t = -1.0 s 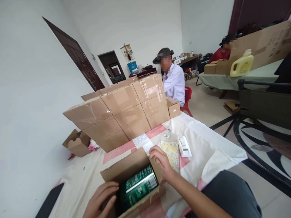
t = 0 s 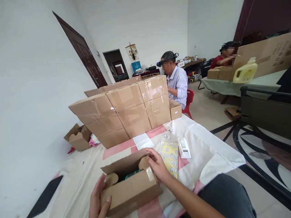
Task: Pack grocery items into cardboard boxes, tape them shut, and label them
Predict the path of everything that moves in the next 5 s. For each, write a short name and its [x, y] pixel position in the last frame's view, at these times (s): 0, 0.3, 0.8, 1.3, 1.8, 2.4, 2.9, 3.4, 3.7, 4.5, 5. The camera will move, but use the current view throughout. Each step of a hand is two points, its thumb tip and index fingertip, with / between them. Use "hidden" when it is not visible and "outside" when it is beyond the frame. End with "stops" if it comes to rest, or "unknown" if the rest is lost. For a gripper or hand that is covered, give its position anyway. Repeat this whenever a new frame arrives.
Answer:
cardboard box with green bottle: [130, 185] [132, 187] [133, 181] [123, 168] stops
strip of clear tape: hidden hidden hidden hidden hidden hidden hidden [188, 153] [188, 154] [189, 157] [185, 148]
right hand: [147, 157]/[143, 151] [145, 160]/[145, 163] [152, 156]/[147, 151] [192, 139]/[190, 142] [189, 145]/[191, 151] [184, 144]/[186, 151] [185, 146]/[191, 154] [187, 153]/[194, 161] [187, 154]/[195, 163] [189, 162]/[195, 165] [182, 152]/[188, 162]

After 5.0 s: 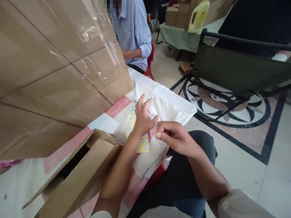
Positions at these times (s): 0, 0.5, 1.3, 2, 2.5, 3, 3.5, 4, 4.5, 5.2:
cardboard box with green bottle: [77, 179] [77, 179] [88, 171] [92, 169] [81, 167] stops
strip of clear tape: [157, 125] [119, 168] [85, 158] [95, 147] [96, 150] stops
small blue-edged label: hidden hidden hidden hidden hidden hidden [136, 144] [119, 140] [117, 140] hidden
left hand: [156, 115]/[153, 102] [115, 169]/[117, 171] [88, 166]/[87, 164] [98, 147]/[84, 147] [108, 171]/[109, 168] [170, 188]/[167, 178] [169, 189]/[162, 181] [164, 188]/[159, 184] [162, 187]/[159, 184] [165, 188]/[162, 182]
right hand: [155, 134]/[162, 141] [115, 172]/[132, 170] [101, 158]/[85, 142] [110, 151]/[91, 136] [129, 127]/[124, 123] [137, 144]/[131, 143] [137, 142]/[136, 144] [123, 133]/[120, 139] [120, 135]/[116, 140] [118, 155]/[107, 142]

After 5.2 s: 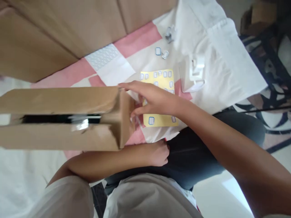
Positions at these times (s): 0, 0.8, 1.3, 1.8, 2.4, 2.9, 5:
cardboard box with green bottle: [68, 118] hidden outside outside [13, 137] [10, 133] outside
strip of clear tape: [80, 124] [80, 124] [98, 107] [99, 111] [98, 122] [98, 122] hidden
left hand: [168, 157]/[164, 150] [168, 156]/[165, 156] [167, 156]/[166, 155] [167, 157]/[166, 155] [169, 156]/[167, 150] [166, 157]/[163, 150] outside
right hand: [131, 115]/[116, 90] [101, 130]/[66, 111] [114, 123]/[85, 122] [112, 128]/[90, 135] [127, 143]/[113, 92] [116, 143]/[97, 129] outside

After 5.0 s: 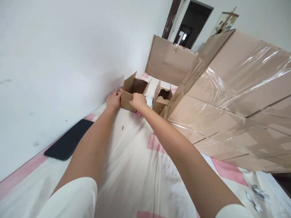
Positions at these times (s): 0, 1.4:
brown cardboard box: [134, 94] outside

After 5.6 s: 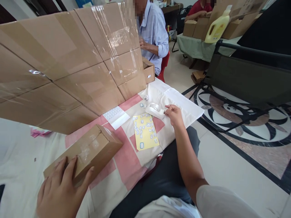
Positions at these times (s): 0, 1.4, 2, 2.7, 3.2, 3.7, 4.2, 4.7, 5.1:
brown cardboard box: [86, 156] [79, 158] stops
left hand: [90, 168]/[72, 154] [161, 117]/[155, 103] [155, 107]/[155, 106] [154, 106]/[152, 108] [156, 109]/[153, 108] [156, 110]/[152, 108] [156, 109]/[152, 108] [156, 109]/[153, 108] [161, 112]/[152, 109]
right hand: [166, 110]/[171, 113] [173, 112]/[180, 117] [172, 115]/[179, 119] [168, 115]/[175, 118] [169, 114]/[177, 118] [170, 113]/[178, 118] [170, 114]/[178, 119] [171, 116]/[178, 120] [171, 117]/[176, 120]

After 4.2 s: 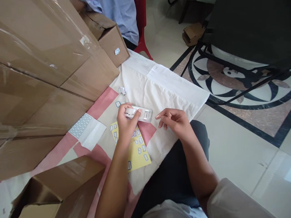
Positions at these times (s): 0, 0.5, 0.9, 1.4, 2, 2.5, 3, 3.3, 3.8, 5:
white tape dispenser: [141, 114] [141, 114] [141, 114] [141, 114] [142, 114] [141, 114] [142, 112] [143, 111] [144, 112] [127, 118]
strip of clear tape: [154, 117] [156, 118] [155, 116] [155, 117] [156, 118] [155, 115] [156, 116] [157, 116] hidden [152, 129]
left hand: [139, 110]/[132, 109] [139, 109]/[132, 109] [146, 114]/[133, 110] [146, 112]/[134, 110] [146, 112]/[135, 109] [146, 111]/[135, 109] [146, 110]/[136, 107] [146, 110]/[136, 107] [146, 111]/[136, 106] [126, 111]/[125, 106]
right hand: [160, 118]/[173, 125] [163, 118]/[173, 124] [163, 118]/[171, 124] [162, 118]/[169, 122] [162, 118]/[168, 118] [160, 115]/[163, 117] [158, 115]/[163, 118] [159, 116]/[161, 120] [160, 116]/[163, 121] [160, 128]/[162, 134]

